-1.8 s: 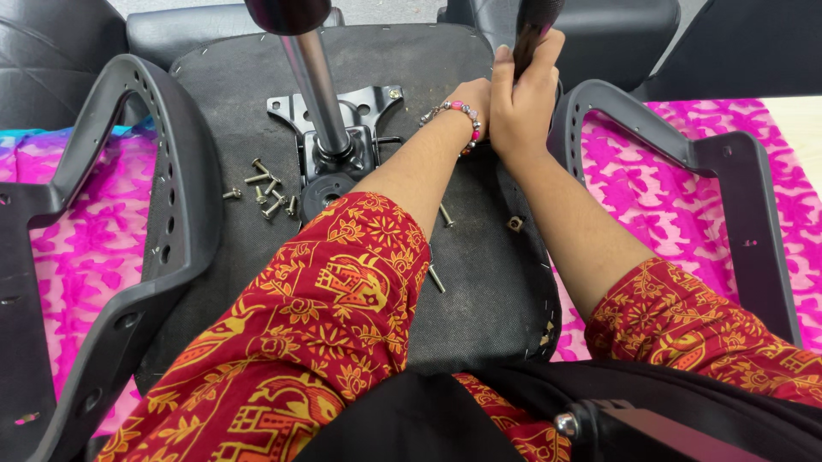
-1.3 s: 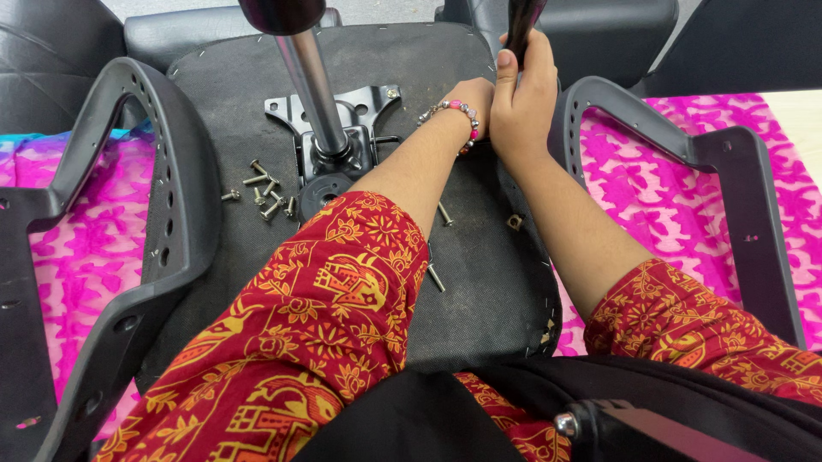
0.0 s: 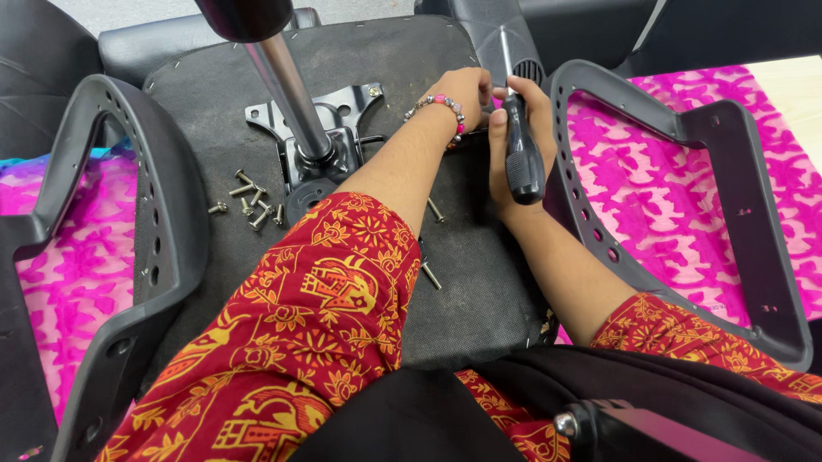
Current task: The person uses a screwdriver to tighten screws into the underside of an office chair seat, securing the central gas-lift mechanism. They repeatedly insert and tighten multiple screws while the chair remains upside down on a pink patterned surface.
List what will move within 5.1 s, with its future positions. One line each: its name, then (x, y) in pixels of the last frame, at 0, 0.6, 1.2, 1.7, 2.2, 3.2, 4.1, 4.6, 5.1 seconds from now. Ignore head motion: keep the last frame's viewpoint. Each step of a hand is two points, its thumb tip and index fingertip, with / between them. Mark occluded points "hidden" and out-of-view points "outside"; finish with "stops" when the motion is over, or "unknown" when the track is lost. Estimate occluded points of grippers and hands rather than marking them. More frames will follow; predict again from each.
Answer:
black-handled screwdriver: (516, 128) (492, 129) (555, 89) (550, 72) (522, 59) (492, 39) (507, 45) (508, 145) (489, 150)
left hand: (487, 115)/(484, 101) (479, 101)/(484, 94) (482, 125)/(472, 115) (481, 125)/(472, 118) (476, 127)/(471, 118) (471, 126)/(472, 114) (478, 125)/(475, 113) (487, 118)/(479, 103) (487, 110)/(480, 97)
right hand: (497, 110)/(513, 80) (469, 116)/(492, 90) (507, 83)/(521, 74) (512, 73)/(519, 80) (489, 69)/(499, 79) (462, 63)/(481, 58) (471, 55)/(493, 35) (477, 136)/(494, 107) (467, 145)/(478, 121)

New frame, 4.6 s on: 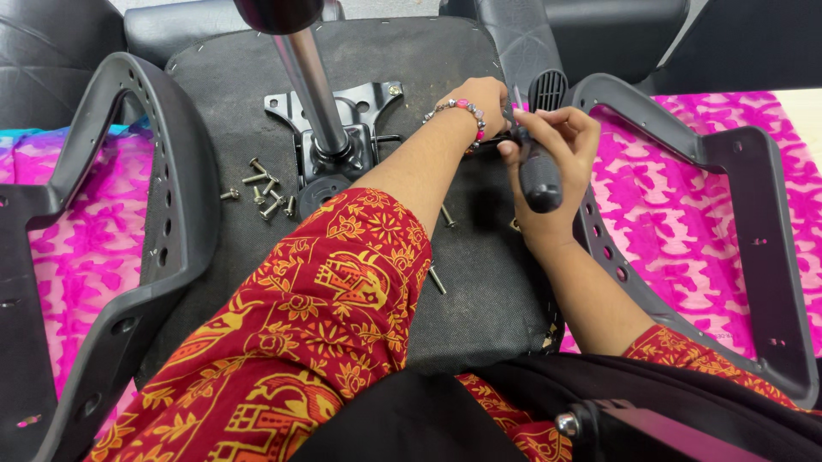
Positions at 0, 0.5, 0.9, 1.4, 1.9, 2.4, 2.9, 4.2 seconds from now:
black-handled screwdriver: (530, 154) (509, 158) (521, 153) (517, 151) (516, 150) (514, 150) (534, 146) (551, 49)
right hand: (500, 143)/(519, 115) (488, 151)/(500, 129) (493, 142)/(516, 110) (489, 142)/(509, 117) (489, 143)/(509, 115) (489, 145)/(508, 114) (501, 136)/(528, 113) (526, 37)/(542, 66)

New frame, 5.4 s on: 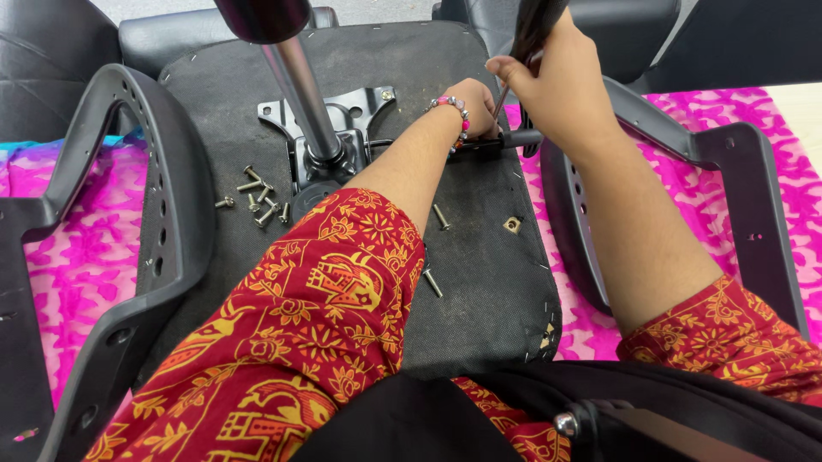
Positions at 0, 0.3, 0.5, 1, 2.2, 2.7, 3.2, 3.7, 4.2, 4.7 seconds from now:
black-handled screwdriver: (527, 44) (525, 40) (543, 44) (552, 47) (498, 191) (499, 192) (485, 207) (478, 208) stops
left hand: (497, 136)/(490, 128) (501, 137)/(491, 124) (495, 139)/(492, 125) (496, 139)/(492, 124) (497, 135)/(494, 121) (502, 114)/(476, 115) (508, 125)/(496, 114) (503, 110)/(493, 107) (480, 100)/(466, 98) (468, 97)/(462, 95)
right hand: (495, 62)/(523, 34) (503, 66)/(515, 41) (527, 63)/(533, 37) (526, 48)/(563, 30) (482, 207)/(487, 175) (479, 207)/(490, 178) (491, 220)/(488, 194) (509, 112)/(507, 98) (495, 130)/(513, 113) (496, 133)/(507, 115)

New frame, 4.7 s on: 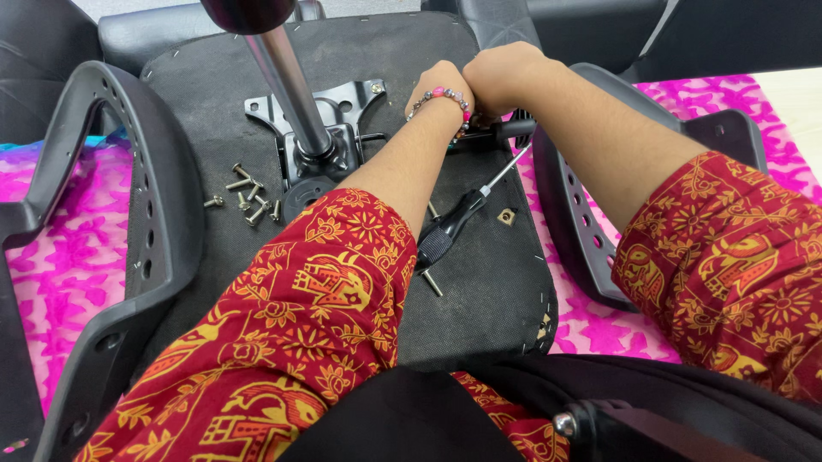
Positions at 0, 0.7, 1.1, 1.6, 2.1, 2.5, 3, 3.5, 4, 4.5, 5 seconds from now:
left hand: (458, 89)/(452, 87) (457, 85)/(450, 82) (456, 86)/(450, 85) (459, 86)/(449, 82) (456, 84)/(447, 82) (455, 86)/(447, 86) (455, 82)/(446, 81) (470, 75)/(459, 87) (471, 71)/(464, 94) (478, 77)/(468, 99) (475, 88)/(472, 100)
right hand: (487, 125)/(498, 107) (495, 117)/(490, 106) (487, 123)/(491, 110) (487, 124)/(495, 120) (481, 127)/(488, 110) (487, 124)/(494, 123) (488, 124)/(493, 110) (485, 123)/(485, 108) (491, 112)/(503, 116) (486, 121)/(496, 118) (504, 112)/(507, 101)

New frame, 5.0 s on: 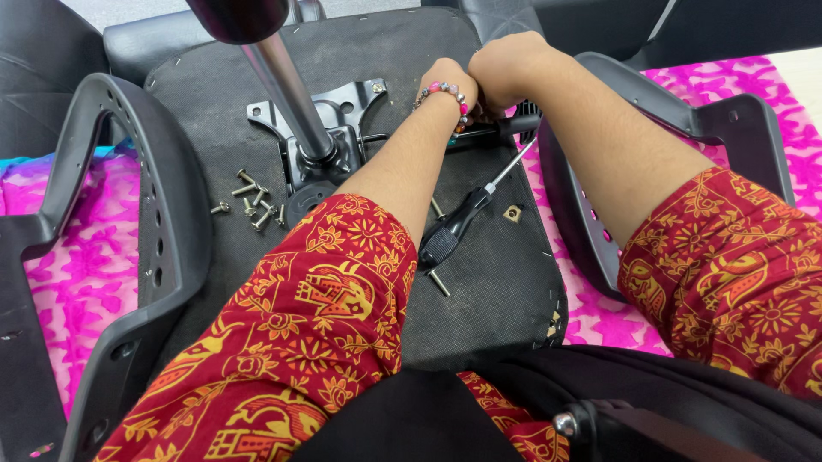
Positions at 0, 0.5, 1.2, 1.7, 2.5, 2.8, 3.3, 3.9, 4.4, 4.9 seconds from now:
black-handled screwdriver: (477, 199) (477, 199) (477, 205) (535, 91) (536, 40) (515, 47) (532, 49) (525, 49) (517, 36) (515, 36)
left hand: (474, 84)/(471, 96) (473, 76)/(476, 92) (495, 122)/(492, 111) (501, 117)/(488, 120) (487, 94)/(487, 116) (487, 102)/(489, 116) (483, 91)/(489, 113) (486, 90)/(490, 111) (486, 91)/(488, 117) (488, 81)/(490, 116)
right hand: (504, 107)/(507, 96) (475, 96)/(472, 72) (505, 195)/(496, 186) (531, 138)/(539, 116) (510, 56)/(547, 10) (495, 59)/(525, 16) (508, 51)/(539, 31) (500, 48)/(531, 35) (498, 42)/(527, 2) (505, 35)/(514, 16)

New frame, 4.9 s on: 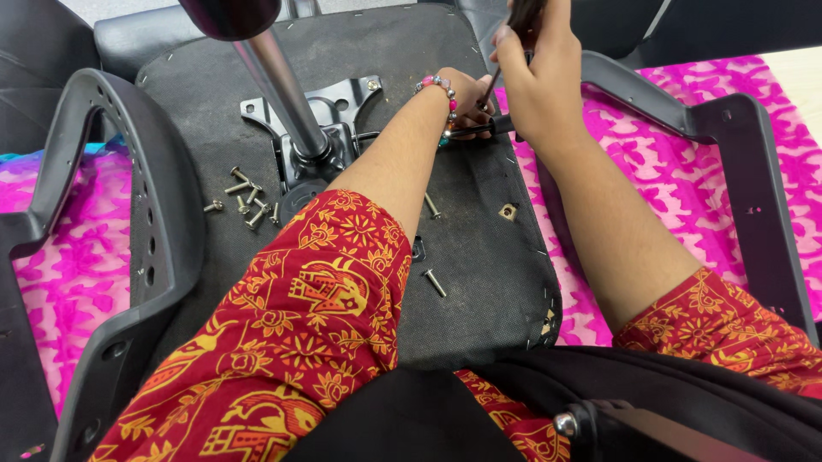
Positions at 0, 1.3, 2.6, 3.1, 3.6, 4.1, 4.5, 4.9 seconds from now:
black-handled screwdriver: (518, 31) (518, 33) (518, 28) (512, 31) (539, 36) (519, 39) (522, 47) (531, 43)
right hand: (508, 29)/(516, 11) (502, 20)/(515, 17) (498, 34)/(514, 7) (496, 41)/(518, 20) (508, 26)/(530, 22) (496, 48)/(506, 25) (476, 55)/outside (511, 44)/(530, 28)

